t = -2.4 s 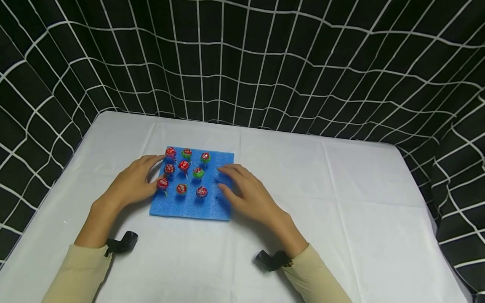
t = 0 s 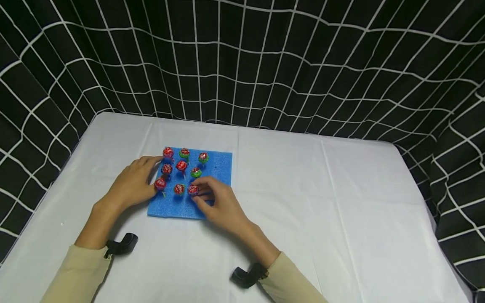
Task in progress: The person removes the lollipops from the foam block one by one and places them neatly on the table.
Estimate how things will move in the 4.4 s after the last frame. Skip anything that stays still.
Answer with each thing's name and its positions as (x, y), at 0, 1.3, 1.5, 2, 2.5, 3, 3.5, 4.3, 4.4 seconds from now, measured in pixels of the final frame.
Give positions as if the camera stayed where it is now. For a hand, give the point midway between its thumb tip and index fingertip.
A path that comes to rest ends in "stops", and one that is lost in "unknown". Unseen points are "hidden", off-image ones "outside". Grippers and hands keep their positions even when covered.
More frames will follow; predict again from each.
purple lollipop: (193, 190) (196, 182) (203, 178) (227, 170) (242, 171) (241, 173) stops
right hand: (208, 189) (212, 182) (218, 178) (238, 170) (253, 172) (252, 174) stops

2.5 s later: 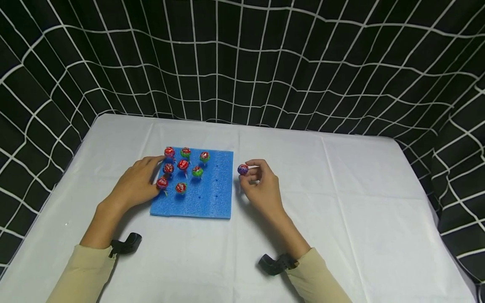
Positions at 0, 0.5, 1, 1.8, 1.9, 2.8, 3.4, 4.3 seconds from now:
right hand: (254, 170) (253, 173) (255, 175) (256, 173) (257, 173) (241, 167) (221, 170) (211, 171)

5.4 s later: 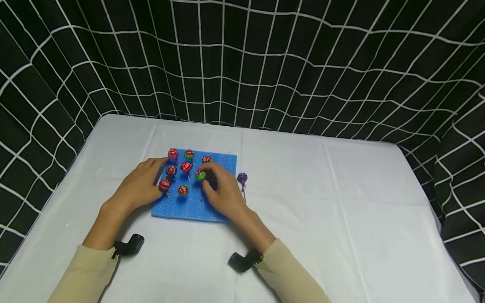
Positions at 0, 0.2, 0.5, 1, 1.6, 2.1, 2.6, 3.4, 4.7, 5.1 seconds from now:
green lollipop: (200, 175) (200, 174) (206, 168) (215, 166) (235, 168) (253, 169) (256, 175) (254, 178) hidden (255, 178)
right hand: (215, 173) (216, 172) (221, 167) (228, 167) (247, 170) (263, 170) (267, 176) (265, 177) (242, 166) (226, 162)

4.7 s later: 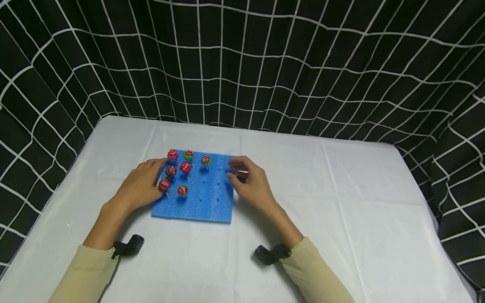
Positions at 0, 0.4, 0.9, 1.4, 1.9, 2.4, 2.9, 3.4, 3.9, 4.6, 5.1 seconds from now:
green lollipop: (206, 161) (206, 161) (206, 160) (202, 160) (201, 156) (210, 151) (227, 160) (255, 168) (267, 175) (265, 180) (264, 180)
right hand: (241, 166) (225, 163) (220, 160) (219, 160) (218, 158) (225, 155) (239, 163) (265, 170) (279, 177) stops

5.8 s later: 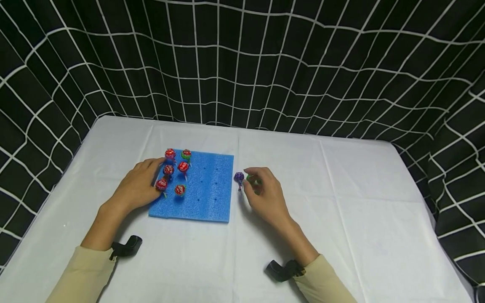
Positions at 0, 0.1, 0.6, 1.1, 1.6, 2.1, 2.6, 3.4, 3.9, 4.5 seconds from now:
green lollipop: (180, 190) (180, 190) (180, 190) (180, 190) (180, 190) (181, 190) (178, 189) (175, 187) (184, 181) (209, 179)
right hand: (256, 175) (252, 176) (231, 178) (213, 183) (203, 187) (198, 188) (196, 188) (194, 185) (201, 182) (223, 179)

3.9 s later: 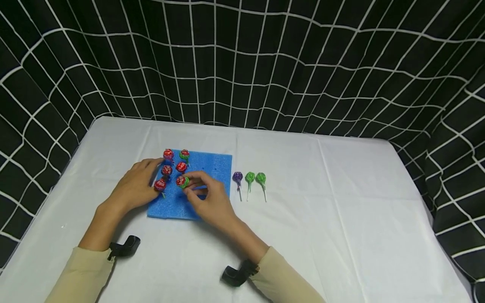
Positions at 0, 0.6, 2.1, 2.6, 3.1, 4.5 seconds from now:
green lollipop: (183, 181) (208, 178) (267, 173) (273, 174) (274, 177) (275, 179)
right hand: (200, 182) (221, 179) (275, 175) (283, 176) stops

